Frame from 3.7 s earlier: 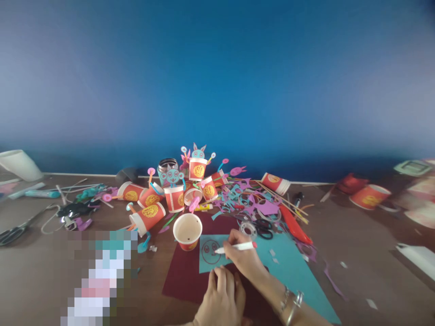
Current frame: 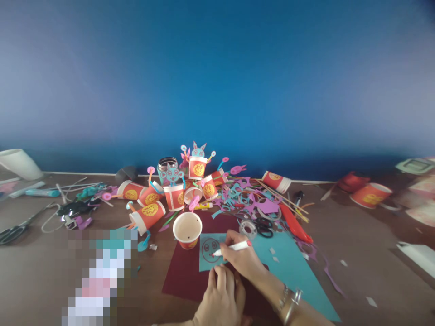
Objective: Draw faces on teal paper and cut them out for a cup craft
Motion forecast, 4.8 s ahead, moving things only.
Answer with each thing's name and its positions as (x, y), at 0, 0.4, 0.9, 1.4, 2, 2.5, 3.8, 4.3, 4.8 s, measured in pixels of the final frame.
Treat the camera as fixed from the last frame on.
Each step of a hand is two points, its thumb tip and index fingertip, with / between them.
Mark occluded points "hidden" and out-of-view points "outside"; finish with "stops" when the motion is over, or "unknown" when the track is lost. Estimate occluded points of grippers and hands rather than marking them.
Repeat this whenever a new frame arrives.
white marker with red end: (232, 248) (231, 249) (236, 237) (232, 239) (233, 239) (234, 238) (230, 243) stops
right hand: (223, 245)/(227, 251) (223, 245)/(227, 252) (222, 233)/(230, 238) (219, 237)/(227, 242) (220, 236)/(229, 241) (222, 236)/(230, 241) (217, 240)/(225, 245) (215, 240)/(224, 244) (213, 239)/(221, 243)

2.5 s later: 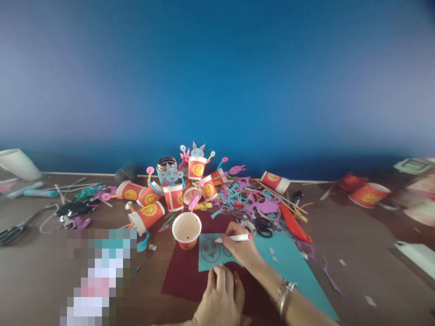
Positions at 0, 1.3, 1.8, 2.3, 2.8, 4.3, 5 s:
white marker with red end: (234, 238) (229, 243) (228, 241) (227, 241) (226, 242) (249, 245) (248, 244)
right hand: (222, 236)/(229, 241) (216, 241)/(224, 245) (214, 240)/(223, 244) (212, 239)/(220, 243) (211, 241)/(218, 244) (234, 241)/(242, 248) (233, 238)/(242, 247)

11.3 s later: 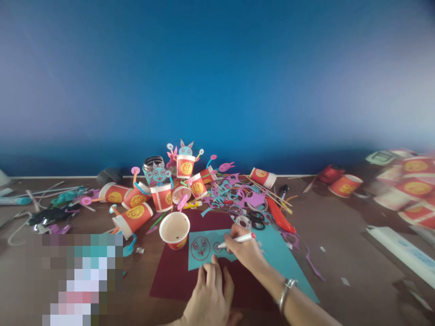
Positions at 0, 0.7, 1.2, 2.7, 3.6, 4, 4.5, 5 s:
white marker with red end: (237, 240) (236, 240) (236, 241) (253, 235) (250, 244) stops
left hand: (237, 312)/(226, 268) (236, 312)/(225, 268) (238, 312)/(226, 268) (242, 296)/(223, 256) stops
right hand: (225, 236)/(232, 243) (224, 236)/(231, 244) (224, 237)/(231, 244) (239, 232)/(245, 237) (236, 238)/(242, 248) (235, 240)/(241, 248) (238, 238)/(244, 246) (238, 238)/(245, 247)

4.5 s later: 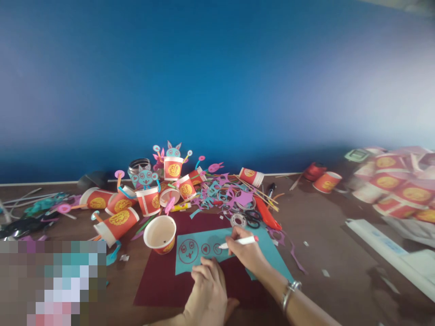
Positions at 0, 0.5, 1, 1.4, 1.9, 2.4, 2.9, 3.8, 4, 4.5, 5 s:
white marker with red end: (239, 242) (238, 242) (238, 245) (239, 242) (239, 243) (237, 244) (237, 243) (236, 243) (236, 243) (249, 231) (246, 235)
left hand: (231, 295)/(213, 259) (231, 294)/(213, 259) (231, 293)/(214, 260) (231, 295)/(213, 259) (231, 296)/(212, 258) (231, 295)/(213, 259) (231, 295)/(212, 258) (231, 295)/(213, 259) (231, 296)/(213, 259) (232, 296)/(216, 259) (230, 301)/(226, 266)
right hand: (227, 238)/(232, 246) (227, 238)/(233, 246) (227, 241)/(233, 247) (228, 237)/(234, 246) (227, 238)/(233, 246) (226, 239)/(232, 247) (225, 239)/(231, 247) (224, 239)/(231, 246) (224, 239)/(231, 246) (238, 225)/(245, 238) (234, 226)/(238, 236)

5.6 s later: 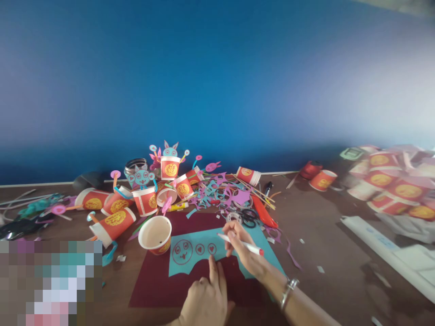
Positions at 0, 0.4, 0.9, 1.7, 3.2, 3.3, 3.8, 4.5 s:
right hand: (228, 232)/(223, 234) (227, 240)/(232, 245) (227, 241)/(235, 247) (225, 241)/(232, 248) (228, 237)/(234, 243) (229, 238)/(235, 244) (232, 243)/(236, 245) (235, 243)/(238, 245)

